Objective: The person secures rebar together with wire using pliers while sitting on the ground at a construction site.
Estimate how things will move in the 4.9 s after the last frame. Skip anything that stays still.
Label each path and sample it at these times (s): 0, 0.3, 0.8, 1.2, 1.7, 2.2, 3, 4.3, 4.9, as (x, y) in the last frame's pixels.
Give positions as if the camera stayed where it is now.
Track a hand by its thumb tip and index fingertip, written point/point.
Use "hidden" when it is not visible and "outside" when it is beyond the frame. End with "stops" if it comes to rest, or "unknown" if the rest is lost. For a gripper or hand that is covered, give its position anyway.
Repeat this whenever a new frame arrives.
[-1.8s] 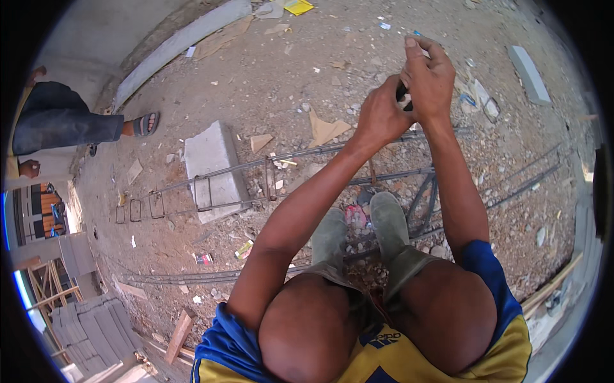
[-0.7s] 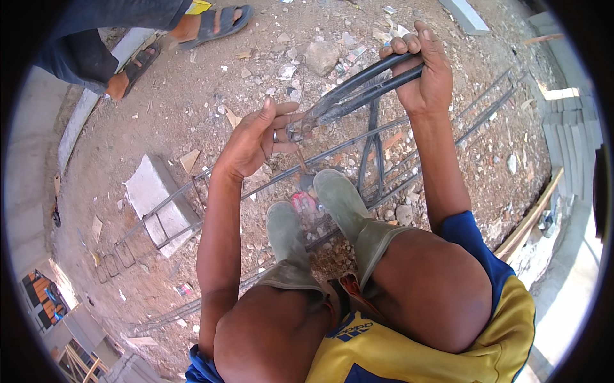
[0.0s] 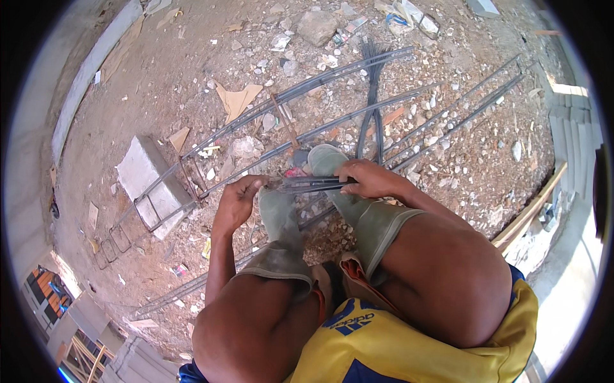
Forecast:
black-handled pliers: (309, 183) (309, 178) (298, 176) (311, 177) stops
left hand: (258, 178)/(263, 181) (271, 170)/(273, 181) (285, 186)/(291, 196) (280, 171)/(281, 174) (268, 131)/(271, 127) (284, 55)/(277, 50) (305, 76)/(300, 85) (301, 78)/(297, 75) (291, 73)/(292, 64)
right hand: (346, 187)/(348, 180) (309, 163)/(292, 150) (326, 173)/(306, 163) (323, 166)/(311, 161) (328, 145)/(315, 138) (358, 129)/(347, 124) (325, 116)/(328, 115) (327, 94)/(322, 88) (319, 76)/(313, 74)

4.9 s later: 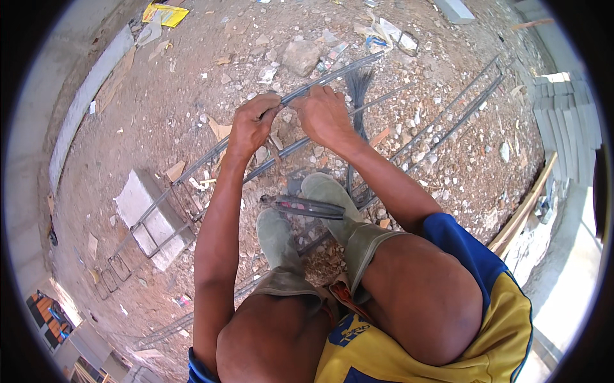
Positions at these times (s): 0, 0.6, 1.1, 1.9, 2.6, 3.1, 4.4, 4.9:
black-handled pliers: (302, 206) (302, 206) (302, 206) (302, 206) (302, 206) (302, 206) (295, 201) (352, 177)
right hand: (304, 109)/(299, 107) (293, 102)/(297, 100) (288, 103)/(290, 97) (287, 107)/(296, 107) (280, 114)/(290, 103) (291, 108)/(287, 101) (313, 210)/(304, 200) (367, 191)/(356, 186)

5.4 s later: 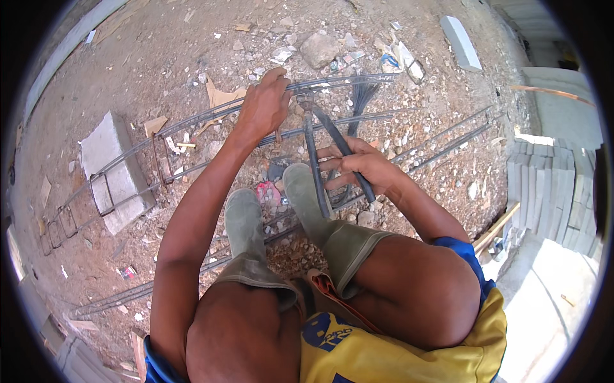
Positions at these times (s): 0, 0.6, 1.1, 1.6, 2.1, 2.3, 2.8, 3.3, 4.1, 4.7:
black-handled pliers: (328, 148) (321, 144) (317, 145) (326, 141) (326, 144) (333, 142) (349, 120) (350, 109) (344, 125) (346, 148)
left hand: (288, 92)/(286, 81) (289, 95)/(292, 81) (289, 104)/(292, 82) (297, 103)/(293, 82) (295, 103)/(292, 83) (290, 101)/(292, 85) (285, 97)/(291, 85) (283, 99)/(291, 77) (363, 130)/(363, 126) (355, 143)/(357, 140)
right hand: (334, 164)/(322, 146) (331, 161)/(317, 136) (339, 173)/(317, 144) (340, 168)/(321, 141) (327, 162)/(320, 145) (332, 165)/(327, 149) (378, 141)/(374, 118) (380, 122)/(370, 103) (371, 161)/(376, 148) (359, 157)/(358, 151)

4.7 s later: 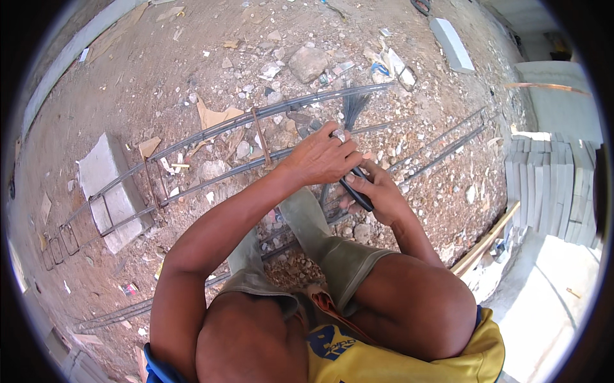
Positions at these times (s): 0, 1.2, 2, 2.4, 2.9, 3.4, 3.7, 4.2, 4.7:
black-handled pliers: (336, 165) (340, 139) (333, 154) (329, 141) (334, 142) (334, 135) (334, 134) (329, 160) (327, 157)
left hand: (345, 159)/(347, 156) (360, 149)/(362, 142) (343, 157)/(343, 154) (344, 155)/(342, 154) (351, 151)/(353, 148) (354, 144)/(356, 141) (355, 141)/(356, 138) (340, 161)/(350, 157) (340, 168)/(341, 169)
right hand: (349, 173)/(349, 166) (376, 168)/(383, 156) (353, 179)/(341, 181) (366, 178)/(370, 167) (356, 183)/(357, 170) (367, 172)/(369, 151) (368, 171)/(368, 147) (352, 185)/(342, 186) (334, 199)/(340, 185)

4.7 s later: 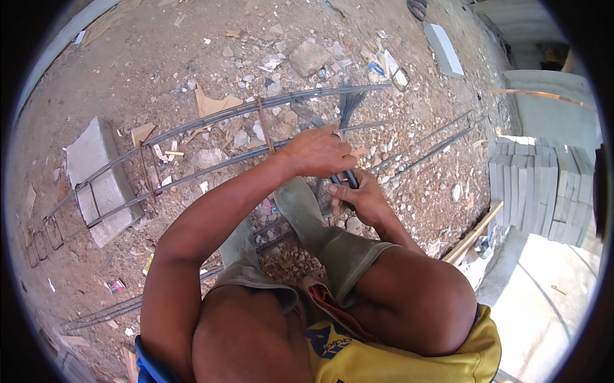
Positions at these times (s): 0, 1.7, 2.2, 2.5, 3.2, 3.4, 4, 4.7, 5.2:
black-handled pliers: (326, 148) (324, 143) (317, 141) (312, 142) (311, 144) (311, 152) (288, 205) (286, 200) (286, 200)
looped bundle of tie wire: (344, 124) (344, 124) (344, 124) (344, 124) (344, 124) (344, 124) (344, 124) (345, 144) (385, 185)
left hand: (339, 160)/(339, 161) (329, 147)/(339, 142) (327, 148)/(335, 143) (320, 152)/(333, 144) (323, 171)/(337, 154) (308, 170)/(320, 140) (196, 178)/(187, 152) (208, 180)/(209, 158) unknown
right hand: (333, 189)/(337, 176) (337, 177)/(338, 162) (338, 181)/(343, 170) (331, 177)/(332, 172) (323, 189)/(318, 168) (328, 186)/(320, 168) (317, 204)/(309, 200) (325, 175)/(328, 172) (351, 196)/(344, 197)

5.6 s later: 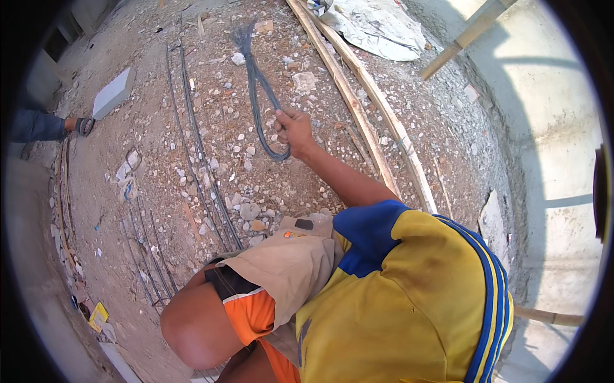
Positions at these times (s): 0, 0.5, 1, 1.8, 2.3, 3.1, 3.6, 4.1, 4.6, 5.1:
rebar cage with stirrups: (168, 321) (168, 321) (168, 321) (168, 321) (208, 353) (233, 320) (228, 298) (218, 308) (209, 314) (235, 309)
looped bundle of tie wire: (259, 91) (373, 98) (361, 89) hidden hidden hidden hidden hidden hidden hidden
left hand: outside outside outside outside outside (237, 379)/(248, 378) (223, 357)/(230, 356) (233, 356)/(237, 353) (236, 358)/(241, 352) (251, 343)/(256, 340)
right hand: (277, 111)/(273, 117) (364, 116)/(367, 112) (316, 113)/(320, 99) (144, 261)/(129, 270) (172, 258)/(148, 276) (175, 208)/(152, 226) (164, 181)/(138, 197) (162, 213)/(144, 219) (162, 257)/(159, 253) (222, 253)/(228, 250)

